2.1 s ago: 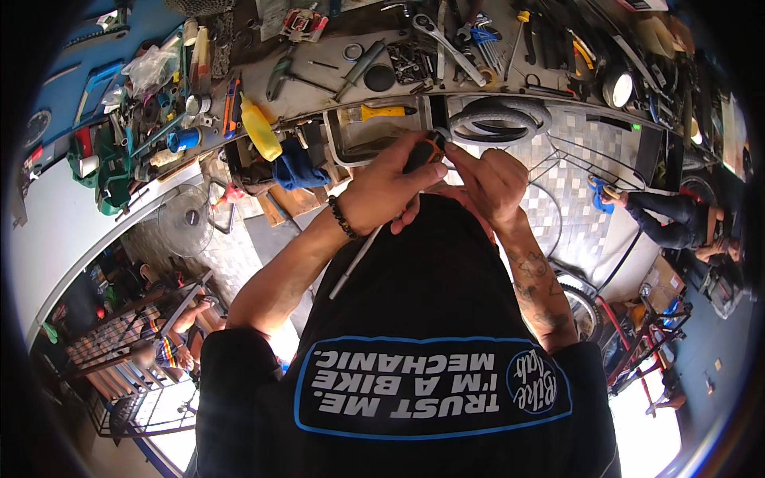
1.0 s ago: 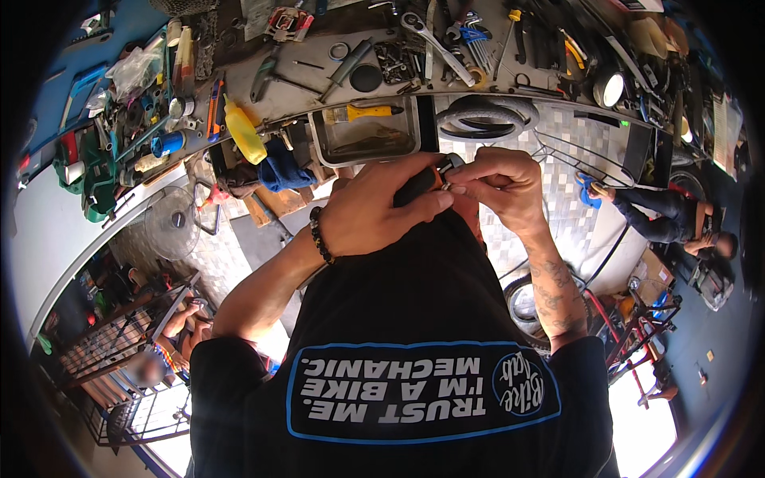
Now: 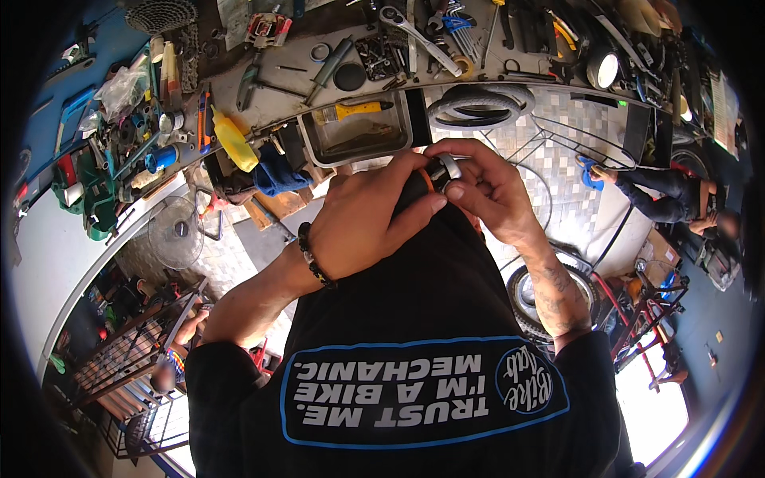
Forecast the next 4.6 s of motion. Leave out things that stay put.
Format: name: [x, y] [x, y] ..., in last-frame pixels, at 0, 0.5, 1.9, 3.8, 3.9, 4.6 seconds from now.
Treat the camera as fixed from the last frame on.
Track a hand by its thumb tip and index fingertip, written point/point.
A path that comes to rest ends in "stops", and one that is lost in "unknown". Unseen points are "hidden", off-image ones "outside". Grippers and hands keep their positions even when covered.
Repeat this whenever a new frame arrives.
black and orange screwdriver: [414, 189] [414, 214] [420, 222] [232, 138] [237, 141] [284, 161]
left hand: [431, 207]/[421, 162] [431, 239]/[430, 193] [423, 248]/[435, 188] [158, 131]/[168, 105] [164, 124]/[149, 106] [223, 171]/[236, 149]
right hand: [445, 191]/[432, 152] [449, 217]/[443, 179] [460, 227]/[451, 187] [391, 180]/[388, 166] [394, 178]/[392, 160] [348, 317]/[294, 287]

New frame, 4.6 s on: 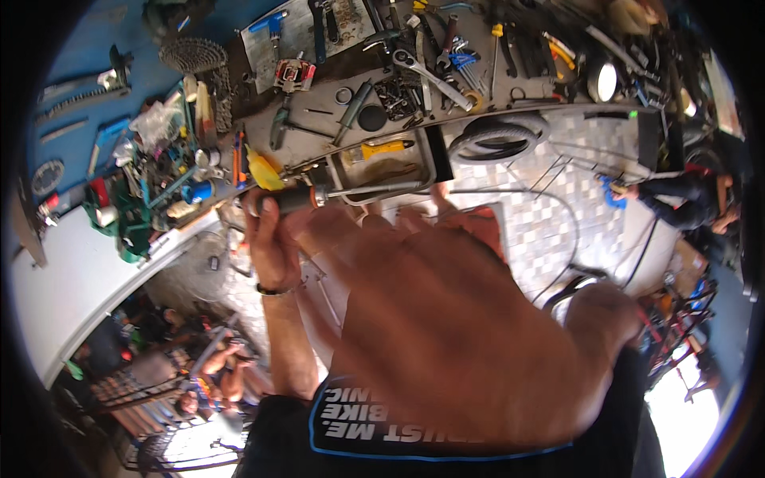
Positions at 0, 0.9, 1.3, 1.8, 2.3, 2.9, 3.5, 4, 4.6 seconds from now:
black and orange screwdriver: [316, 196] [310, 200] [350, 206] [368, 206] [366, 201] [370, 209] [337, 180] [352, 188] [480, 87]
silver ratchet wrench: [433, 80] [427, 73] [430, 65] [448, 78] [460, 76] [450, 75] [440, 95] [459, 96] [521, 156]
left hand: [260, 203]/[271, 184] [332, 236]/[331, 205] [367, 234]/[354, 207] [383, 231]/[362, 196] [379, 230]/[370, 199] [374, 223]/[391, 203] [360, 195]/[346, 158] [370, 208]/[356, 167] [481, 90]/[470, 85]
right hand: [372, 325]/[324, 291] [437, 86]/[436, 71] [442, 74]/[422, 91] [459, 89]/[442, 104] [468, 88]/[455, 97] [455, 88]/[461, 82] [439, 103]/[439, 110] [457, 109]/[449, 118] [524, 166]/[512, 163]

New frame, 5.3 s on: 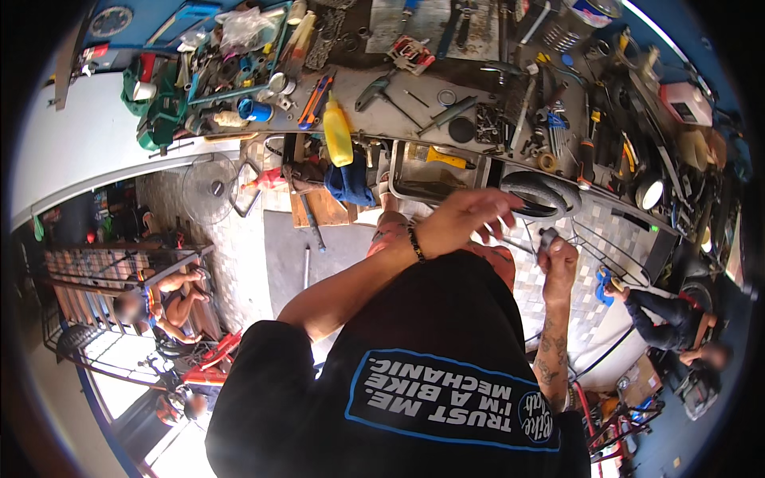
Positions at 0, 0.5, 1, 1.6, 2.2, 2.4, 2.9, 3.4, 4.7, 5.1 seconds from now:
silver ratchet wrench: [551, 246] [515, 257] [510, 252] [502, 279] [535, 234] [543, 241] [468, 84] [450, 37] [550, 104] [563, 140]
red bicycle pedal: [410, 55] [410, 55] [410, 55] [410, 55] [410, 55] [410, 55] [410, 55] [402, 39] [485, 118] [494, 139]
dark green T-handle hex key: [378, 92] [378, 92] [378, 92] [378, 92] [382, 92] [383, 91] [385, 91] [381, 89] [410, 136] [418, 143]
left hand: [500, 208]/[510, 204] [489, 248]/[499, 252] [485, 240]/[490, 250] [484, 265]/[500, 272] [415, 77]/[384, 54] [420, 82]/[382, 52] [388, 92]/[368, 84] [392, 87]/[381, 78] [440, 132]/[441, 138] [445, 143]/[441, 137]
right hand: [557, 242]/[544, 262] [496, 273]/[515, 254] [492, 259]/[497, 259] [493, 289]/[505, 262] [538, 230]/[519, 246] [545, 241]/[529, 255] [451, 83]/[465, 85] [427, 39]/[438, 38] [555, 116]/[564, 117] [555, 150]/[568, 142]

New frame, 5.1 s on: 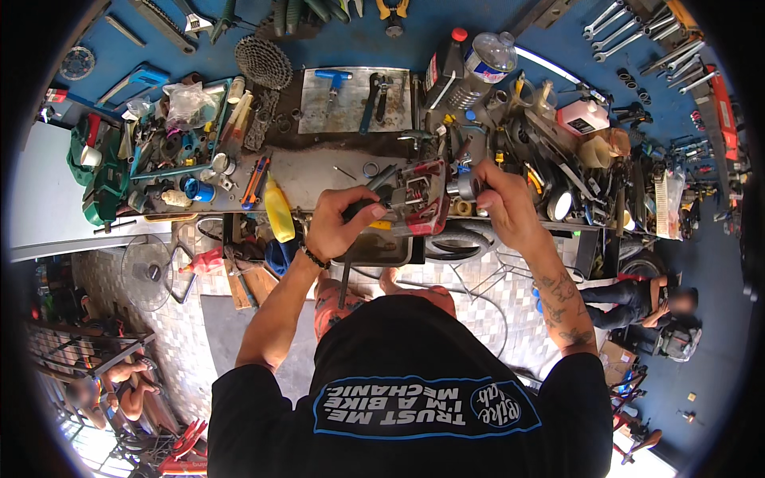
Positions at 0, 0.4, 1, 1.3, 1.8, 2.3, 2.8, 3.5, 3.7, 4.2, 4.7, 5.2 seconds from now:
silver ratchet wrench: [473, 186] [475, 192] [461, 224] [456, 232] [450, 234] [383, 130] [378, 146] stops
red bicycle pedal: [420, 198] [423, 204] [413, 234] [412, 243] [402, 244] [325, 237] [314, 232] [490, 219] [480, 239] [454, 206] [445, 239] [469, 269]
dark green T-handle hex key: [357, 212] [360, 216] [359, 252] [355, 260] [353, 260] [303, 270] [285, 260] [361, 138] stops
left hand: [379, 208]/[374, 204] [383, 215]/[377, 211] [375, 229]/[377, 237] [374, 234]/[369, 246] [369, 235]/[367, 247] [304, 243]/[313, 259] [286, 234]/[300, 248] [361, 121]/[351, 129] [331, 154]/[319, 148] [273, 223]/[257, 222] [264, 195]/[259, 196] [354, 195]/[349, 188]
right hand: [468, 196]/[477, 187] [470, 204]/[476, 193] [455, 234]/[461, 224] [451, 243]/[456, 235] [439, 247]/[449, 239] [376, 127]/[385, 133] [318, 219]/[319, 194] [489, 223]/[491, 204] [486, 242]/[484, 225] [455, 216]/[466, 197] [452, 241]/[455, 225] [475, 273]/[481, 257]

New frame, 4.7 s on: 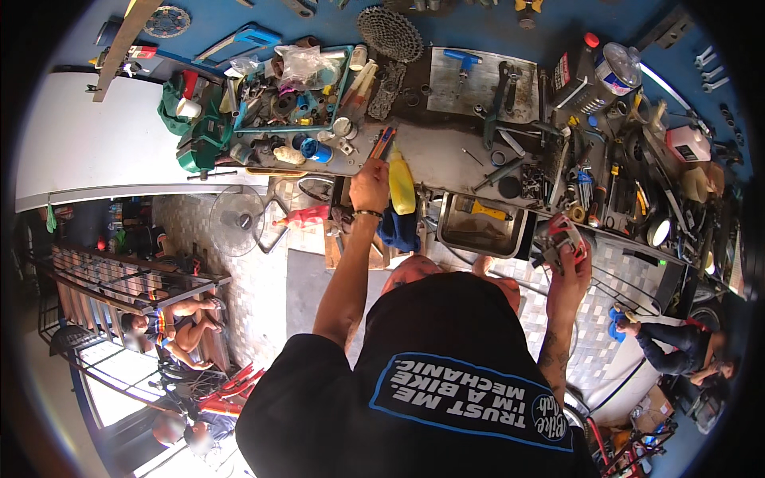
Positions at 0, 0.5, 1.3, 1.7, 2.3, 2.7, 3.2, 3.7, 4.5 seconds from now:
red bicycle pedal: [559, 243] [574, 276] [535, 248] [529, 265] [553, 291] [551, 298] [553, 298] [563, 297] [570, 301]
gray-green grease syringe: [500, 173] [501, 172] [408, 106] [587, 344] [613, 358] [618, 379] [607, 384] [612, 384] [618, 379]
left hand: [384, 165]/[379, 165] [477, 180]/[473, 172] [272, 100]/[311, 55] [427, 369]/[478, 344] [534, 367]/[523, 347] [554, 400]/[527, 364] [543, 387]/[522, 360] [555, 360]/[539, 352] [581, 347]/[552, 357]
right hand: [568, 246]/[571, 231] [579, 282]/[586, 267] [532, 260]/[548, 248] [525, 276]/[546, 260] [545, 298]/[566, 286] [542, 297]/[568, 289] [542, 297]/[562, 285] [543, 292]/[567, 282] [547, 294]/[571, 282]

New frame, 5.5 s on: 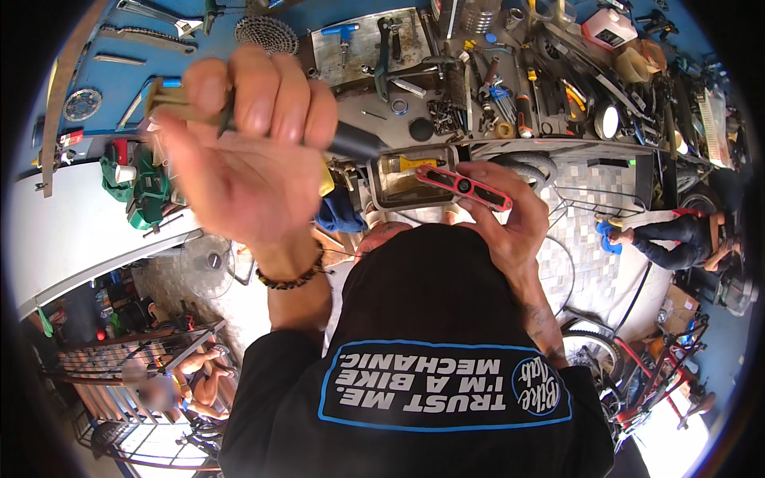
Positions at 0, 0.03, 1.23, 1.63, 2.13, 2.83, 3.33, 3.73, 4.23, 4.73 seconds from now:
red bicycle pedal: [464, 186] [468, 186] [286, 201] [284, 192] [308, 170] [310, 171] [305, 179] [312, 183] [305, 186] [305, 193]
gray-green grease syringe: [265, 123] [271, 113] [310, 140] stops
small black pedal end cap: hidden hidden hidden [295, 116] [299, 148] [311, 143] [312, 147] [313, 153] [317, 153] [323, 160]
left hand: [195, 112]/[262, 127] [222, 102]/[272, 98] [279, 211]/[286, 192] [284, 205]/[280, 184] [308, 187]/[303, 163] [311, 186]/[308, 161] [304, 193]/[305, 167] [306, 197]/[308, 168] [300, 198]/[298, 169] [302, 203]/[297, 173]
right hand: [466, 201]/[477, 174] [469, 200]/[479, 173] [352, 84]/[347, 80] [301, 121]/[295, 114] [308, 152]/[293, 145] [325, 136]/[307, 134] [327, 145]/[311, 138] [327, 149]/[303, 145] [329, 153]/[311, 144] [331, 166]/[317, 151]

